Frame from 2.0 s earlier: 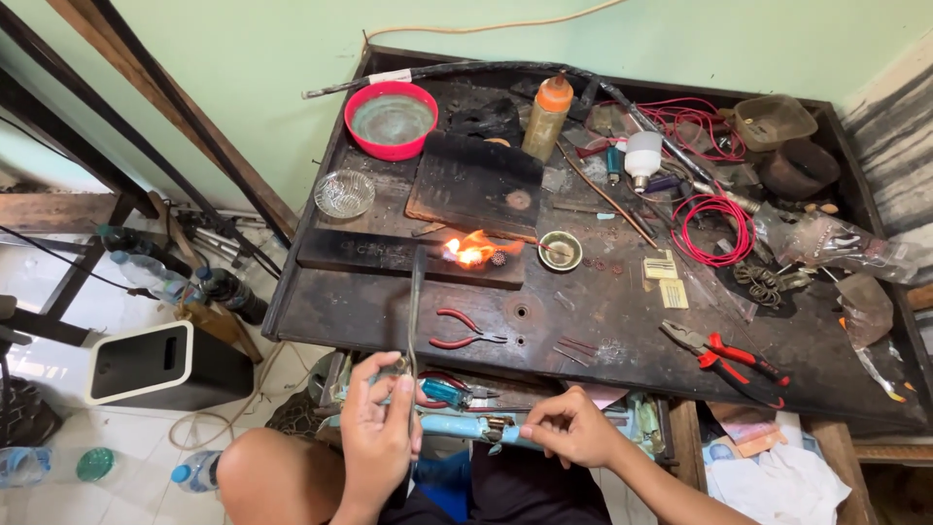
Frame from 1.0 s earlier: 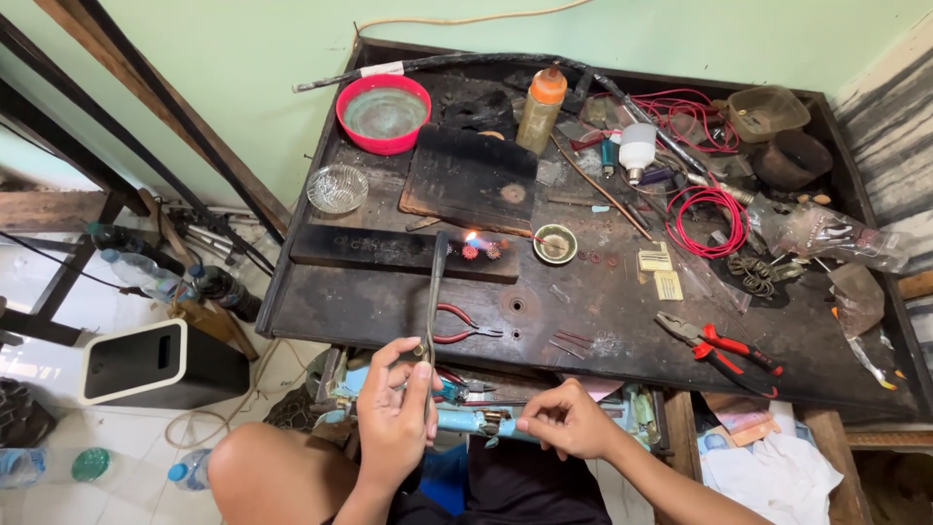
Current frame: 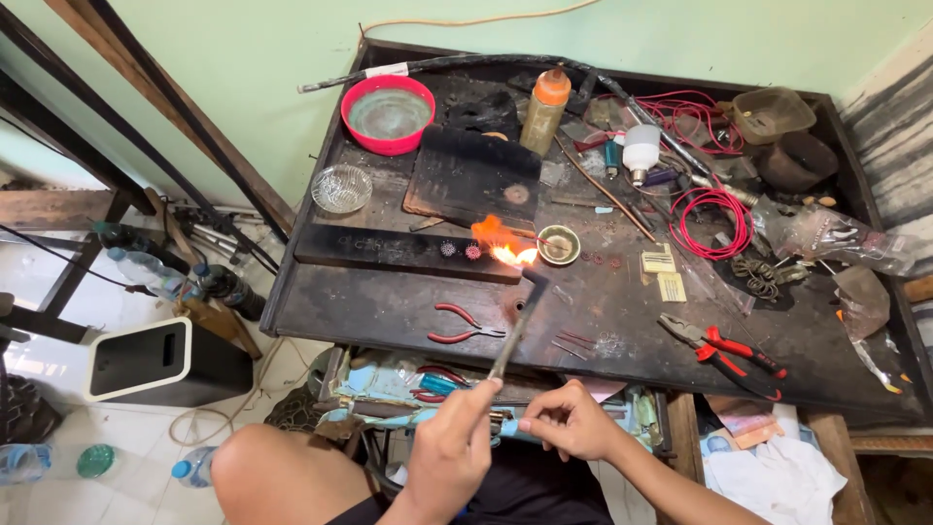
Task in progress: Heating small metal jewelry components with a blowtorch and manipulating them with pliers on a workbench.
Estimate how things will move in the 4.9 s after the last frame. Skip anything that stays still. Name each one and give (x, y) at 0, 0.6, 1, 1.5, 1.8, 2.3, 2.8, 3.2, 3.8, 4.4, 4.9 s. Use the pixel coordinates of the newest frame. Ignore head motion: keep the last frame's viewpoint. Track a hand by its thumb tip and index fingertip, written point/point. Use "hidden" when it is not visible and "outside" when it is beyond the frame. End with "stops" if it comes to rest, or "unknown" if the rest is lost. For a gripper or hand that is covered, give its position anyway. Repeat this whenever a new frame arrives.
blowtorch: (503, 359) (479, 355) (421, 328) (412, 318) (437, 315) (502, 346) (504, 356) (493, 354) (422, 329) (417, 307) (496, 338)
left hand: (484, 409)/(497, 382) (465, 401)/(469, 379) (414, 374)/(409, 352) (405, 357)/(401, 337) (429, 363)/(428, 339) (481, 400)/(494, 370) (484, 406)/(499, 376) (477, 402)/(485, 377) (415, 373)/(409, 353) (410, 347)/(407, 327) (479, 384)/(489, 360)

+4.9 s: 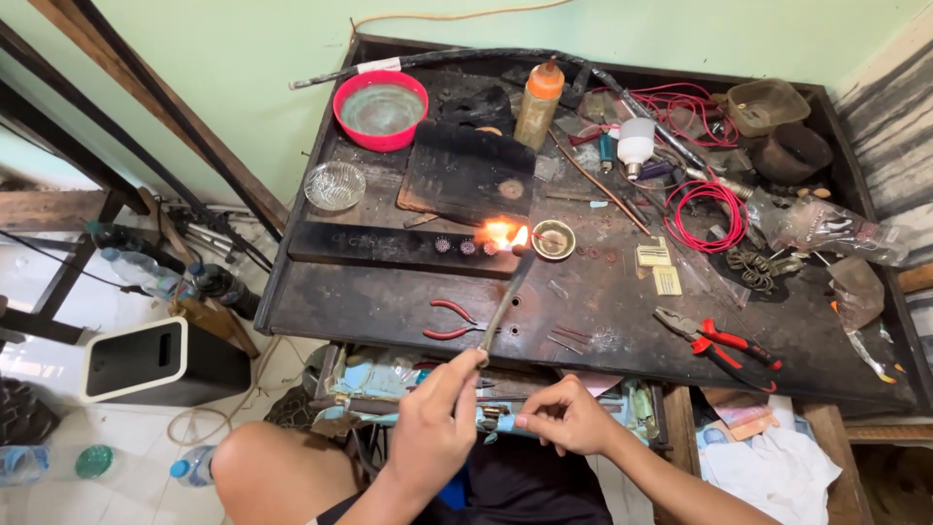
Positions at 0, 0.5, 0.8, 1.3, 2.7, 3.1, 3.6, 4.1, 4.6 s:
blowtorch: (490, 332) (484, 350) (438, 337) (393, 305) (409, 307) (442, 329) (443, 327) (432, 322) (440, 317)
left hand: (473, 379)/(483, 355) (467, 399)/(479, 374) (433, 384)/(428, 362) (387, 340)/(383, 324) (403, 341)/(399, 324) (435, 371)/(431, 351) (437, 370)/(436, 350) (429, 359)/(423, 343) (435, 355)/(432, 337)

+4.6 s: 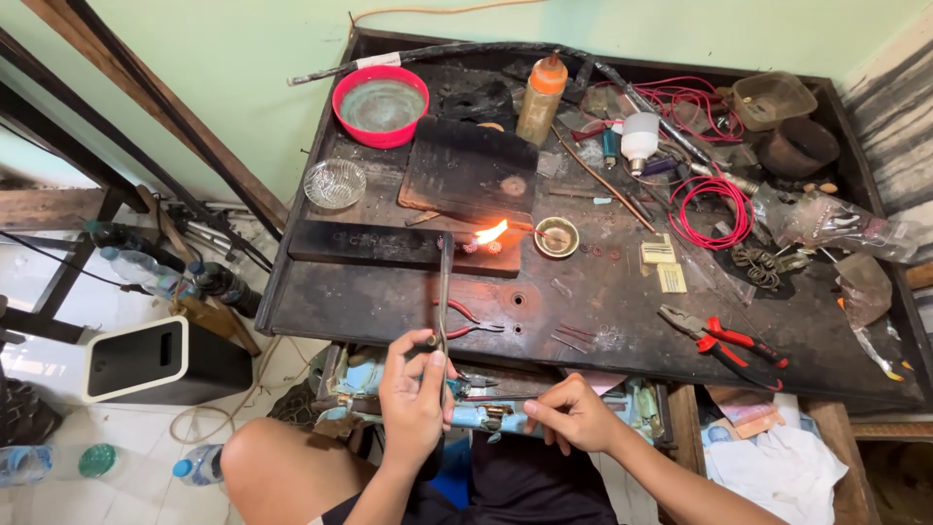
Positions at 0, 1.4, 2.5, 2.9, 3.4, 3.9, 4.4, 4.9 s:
blowtorch: (442, 316) (434, 313) (103, 315) (181, 182) (255, 175) (277, 203) hidden hidden
left hand: (437, 354)/(434, 336) (429, 350)/(426, 331) (121, 340)/(83, 320) (171, 200)/(166, 191) (222, 171)/(241, 158) (259, 232)/(257, 213) (168, 257)/(163, 253) (522, 443)/(504, 418)
right hand: (522, 405)/(529, 438) (524, 404)/(530, 438) (521, 408)/(528, 438) (523, 412)/(533, 442) (521, 414)/(532, 438) (510, 420)/(528, 437) (509, 424)/(529, 436) (515, 426)/(540, 436)

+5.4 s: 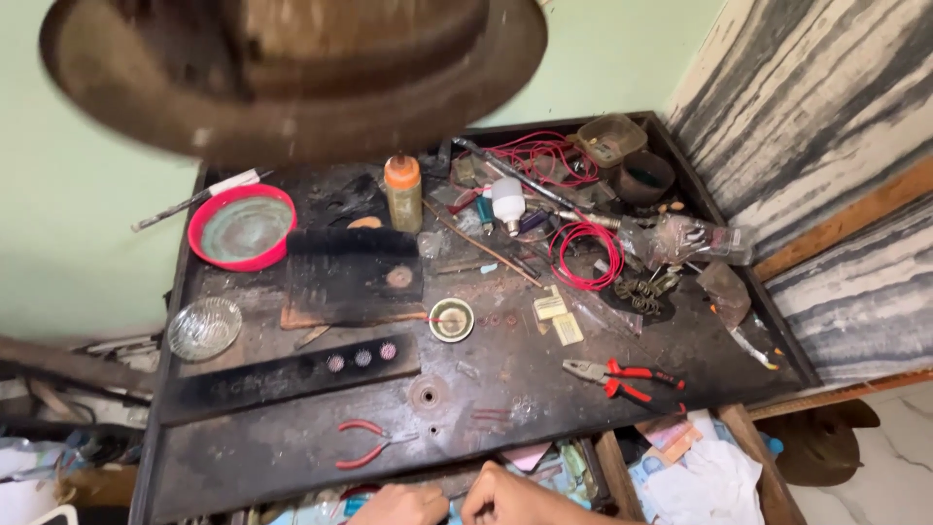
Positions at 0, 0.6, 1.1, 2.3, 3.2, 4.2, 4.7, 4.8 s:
blue-lined tool drawer: (437, 503) outside outside stops
metal tweezers: hidden hidden outside outside outside outside (302, 469) (306, 457)
left hand: (450, 524)/(420, 520) outside outside (388, 471)/(372, 498) (382, 434)/(380, 432) outside (279, 522)/(285, 524) (285, 515)/(280, 524)
right hand: (490, 524)/outside outside outside (431, 518)/outside (506, 442)/(483, 455) (508, 436)/(490, 449) stops

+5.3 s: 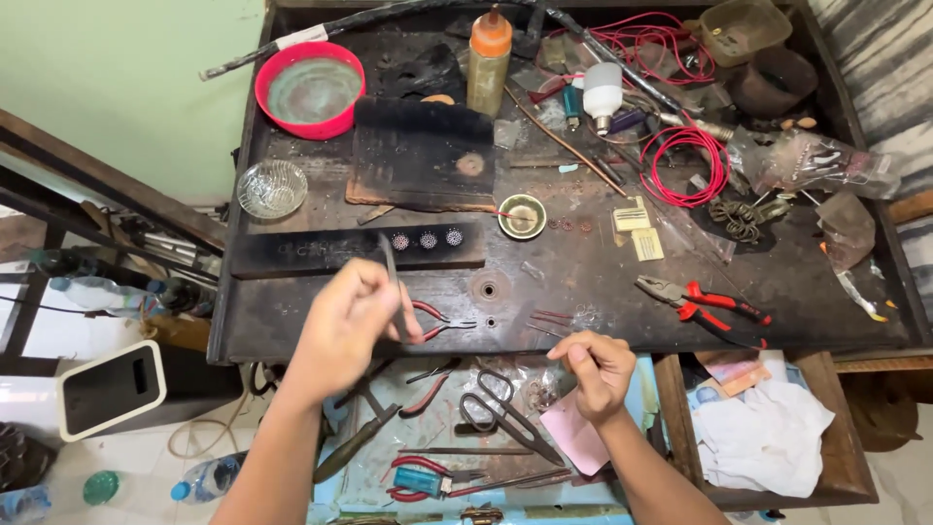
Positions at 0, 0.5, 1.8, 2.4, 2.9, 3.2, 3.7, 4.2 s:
metal tweezers: (394, 277) (369, 262) (440, 304) (496, 330) (465, 332) (395, 269) (403, 267) (477, 322)
small studded metal jewelry piece: (401, 241) (399, 239) (457, 283) (519, 313) (513, 320) stops
small studded metal jewelry piece: (427, 239) (427, 239) (427, 239) (427, 239) (427, 239) (427, 239) (425, 237) (501, 299)
left hand: (394, 291)/(401, 299) (363, 271)/(366, 264) (430, 304)/(436, 304) (487, 334)/(490, 330) (471, 337)/(473, 333) (391, 278)/(393, 272) (400, 276)/(402, 270) (472, 323)/(476, 323)
right hand: (574, 346)/(552, 361) (571, 352)/(547, 362) (594, 314)/(574, 310) (550, 330)/(555, 292) (560, 314)/(565, 294) (563, 302)/(571, 287) (569, 297)/(578, 283) (575, 295)/(585, 282)

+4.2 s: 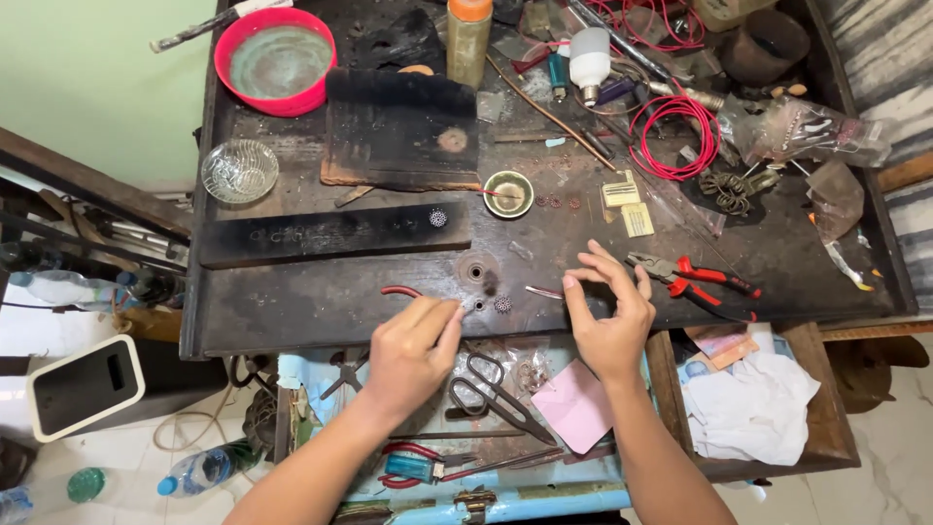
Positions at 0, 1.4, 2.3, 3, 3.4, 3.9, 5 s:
metal tweezers: (465, 311) (410, 251) (475, 293) (485, 311) (419, 283) (410, 271) (393, 280)
small studded metal jewelry piece: (437, 219) (437, 219) (498, 275) (504, 286) stops
left hand: (461, 312)/(464, 311) (409, 262)/(408, 257) (475, 292)/(478, 292) (481, 314)/(479, 315) (415, 290)/(417, 284) (445, 308)/(438, 294) (462, 324)/(458, 318)
right hand: (566, 278)/(576, 265) (561, 279)/(569, 268) (563, 279)/(571, 267) (564, 280)/(572, 269) (559, 290)/(565, 267) (629, 272)/(638, 256) (552, 303)/(556, 262)

